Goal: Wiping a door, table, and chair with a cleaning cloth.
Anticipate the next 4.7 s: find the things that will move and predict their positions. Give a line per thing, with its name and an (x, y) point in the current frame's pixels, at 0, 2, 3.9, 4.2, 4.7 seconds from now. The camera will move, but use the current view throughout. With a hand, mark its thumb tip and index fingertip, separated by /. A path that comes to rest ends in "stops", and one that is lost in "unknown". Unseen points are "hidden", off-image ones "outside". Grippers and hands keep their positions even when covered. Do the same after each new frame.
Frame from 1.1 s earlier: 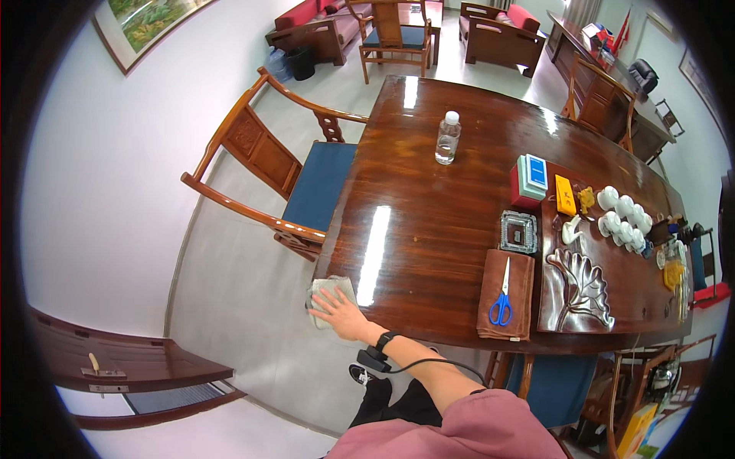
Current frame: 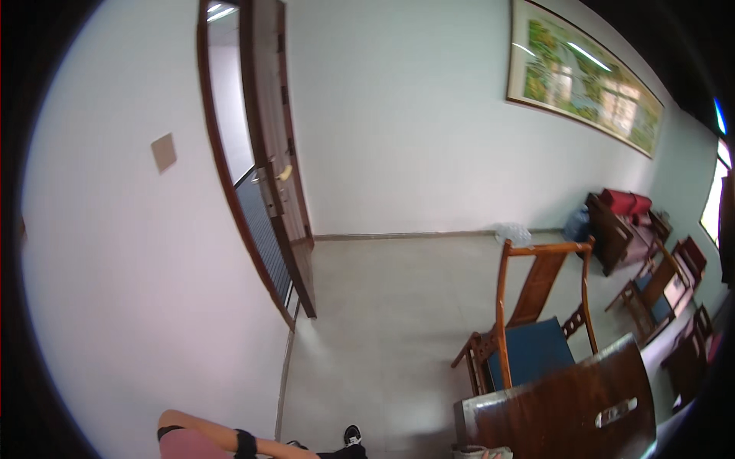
grey-green cleaning cloth: (483, 452) (313, 172) (268, 211) (247, 170) (275, 179)
dark red-brown panelled door: (276, 155) (276, 155) (276, 155) (273, 121) (293, 110)
left hand: outside (279, 251)/(280, 250) (262, 212)/(263, 214) (251, 178)/(247, 170) (274, 187)/(267, 177)
right hand: outside/(490, 453) (322, 170)/(318, 173) (286, 196)/(278, 187) (294, 186)/(292, 183) (296, 192)/(296, 192)

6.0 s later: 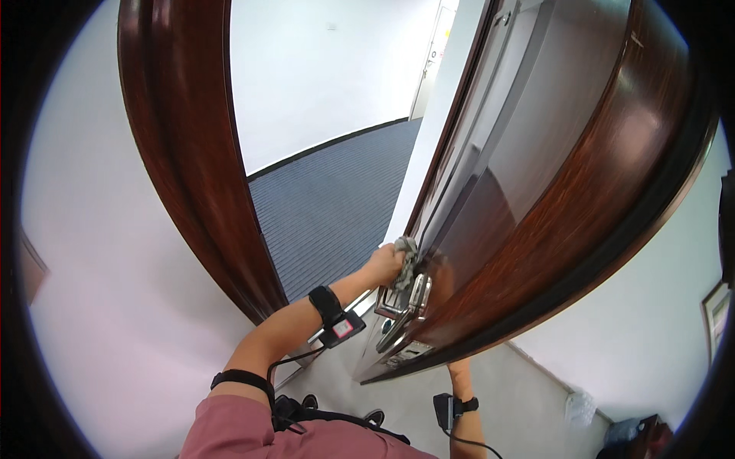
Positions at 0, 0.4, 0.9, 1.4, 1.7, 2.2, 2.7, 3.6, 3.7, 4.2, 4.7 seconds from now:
grey-green cleaning cloth: (404, 262) (383, 238) (400, 350) (400, 278) (398, 281) (386, 316) (410, 269) (447, 286) (453, 275) (466, 207) (532, 83)
dark red-brown panelled door: (528, 184) hidden hidden hidden hidden hidden hidden (530, 187) (532, 187) (539, 177) (557, 183)
left hand: (400, 255)/(399, 252) (381, 235)/(384, 226) (378, 347)/(393, 334) (401, 292)/(390, 277) (405, 277)/(397, 272) (385, 308)/(382, 300) (414, 272)/(406, 261) (449, 299)/(458, 251) (454, 293)/(462, 246) (467, 213)/(469, 187) (521, 112)/(515, 78)

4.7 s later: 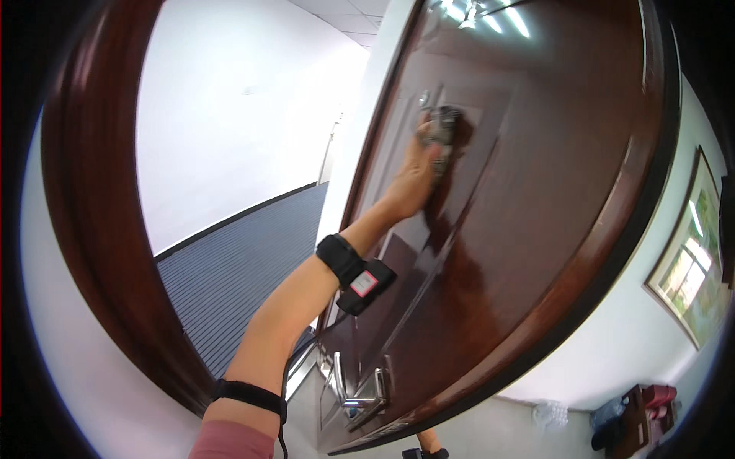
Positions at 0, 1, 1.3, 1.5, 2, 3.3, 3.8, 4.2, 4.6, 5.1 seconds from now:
grey-green cleaning cloth: (441, 135) (300, 382) (303, 372) (296, 377) (295, 375) (314, 380) (313, 383) (319, 391) (360, 392) (357, 393)
dark red-brown panelled door: (471, 229) (452, 212) (450, 214) (443, 208) (442, 213) (432, 221) (430, 217) stops
left hand: (430, 167)/(423, 133) (349, 404)/(350, 387) (352, 398)/(353, 386) (347, 397)/(346, 385) (345, 396)/(345, 384) (357, 399)/(355, 389) (359, 400)/(359, 389) stops
right hand: (402, 390)/(406, 377) (369, 389)/(375, 378) (369, 395)/(376, 384) (372, 393)/(379, 380) (391, 388)/(406, 370) (407, 394)/(421, 378) (412, 397)/(425, 381) stops

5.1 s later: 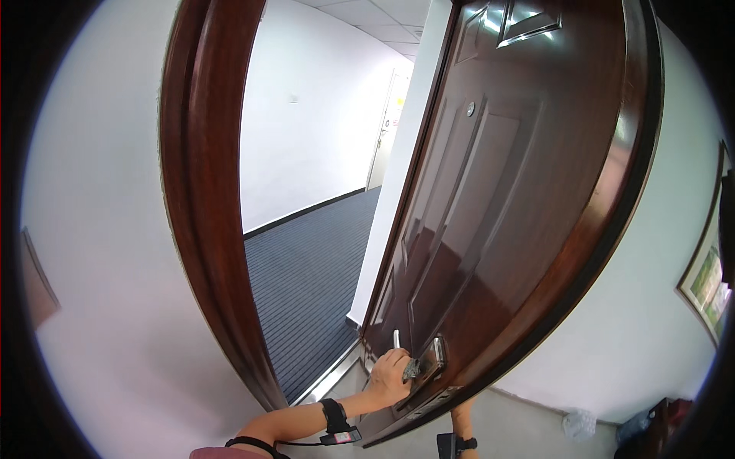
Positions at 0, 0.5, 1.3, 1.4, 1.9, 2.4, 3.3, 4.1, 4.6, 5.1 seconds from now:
grey-green cleaning cloth: (408, 369) (413, 368) (379, 443) (385, 446) (422, 445) (574, 379) (568, 288) (543, 284) (608, 182) (573, 186)
dark red-brown panelled door: (482, 224) (483, 228) (481, 239) (481, 239) (481, 239) (474, 254) (496, 243) (518, 234) (516, 229) (527, 244)
left hand: (410, 374)/(411, 362) (409, 376)/(414, 361) (383, 440)/(392, 425) (379, 441)/(391, 424) (376, 407)/(390, 390) (400, 378)/(398, 371) (420, 381)/(419, 376) (481, 375)/(487, 367) (509, 356)/(520, 345) (505, 325)/(527, 319)
right hand: (453, 381)/(466, 370) (455, 380)/(468, 372) (385, 449)/(386, 442) (391, 447)/(389, 442) outside/(429, 445) (528, 395)/(555, 378) (522, 305)/(560, 261) (533, 304)/(532, 281) (586, 192)/(592, 174) (559, 207)/(558, 188)

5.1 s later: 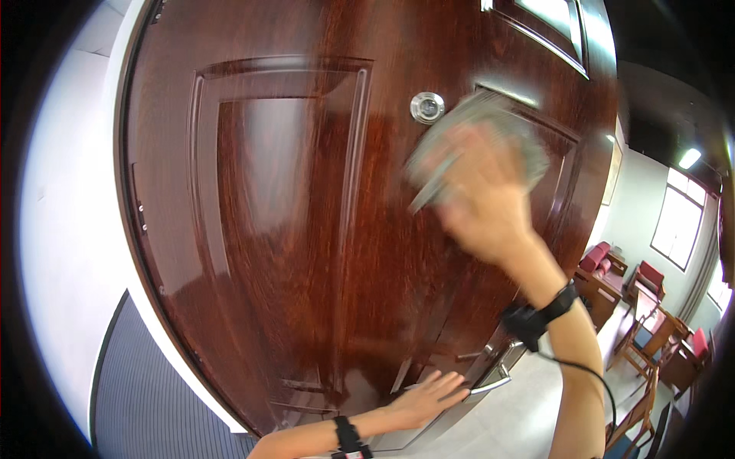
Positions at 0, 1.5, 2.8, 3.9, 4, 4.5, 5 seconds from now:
grey-green cleaning cloth: (477, 151) (213, 199) (349, 345) (459, 269) (440, 306) (498, 183) (479, 311)
dark red-brown panelled door: (373, 264) (382, 238) (365, 257) stops
left hand: (436, 409)/(463, 388) (295, 393)/(278, 366) (273, 458)/(260, 448) (286, 367)/(267, 339) (296, 360)/(272, 327) (307, 367)/(265, 339) (324, 430)/(296, 409)
right hand: (452, 209)/(438, 169) (211, 257)/(187, 221) (348, 363)/(334, 356) (430, 285)/(445, 261) (415, 317)/(428, 295) (477, 188)/(497, 176) (345, 411)/(338, 397)

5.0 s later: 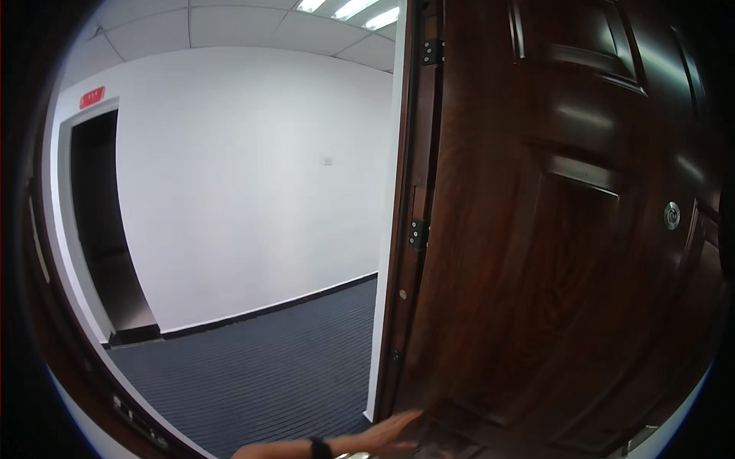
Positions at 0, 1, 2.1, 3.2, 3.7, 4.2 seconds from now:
grey-green cleaning cloth: (598, 458) outside (107, 351) (202, 455) outside outside
left hand: (416, 444)/(422, 417) outside (108, 391)/(81, 367) (139, 421)/(133, 396) unknown
right hand: (447, 456)/(458, 445) outside (120, 369)/(114, 350) (205, 458)/(204, 457) outside outside

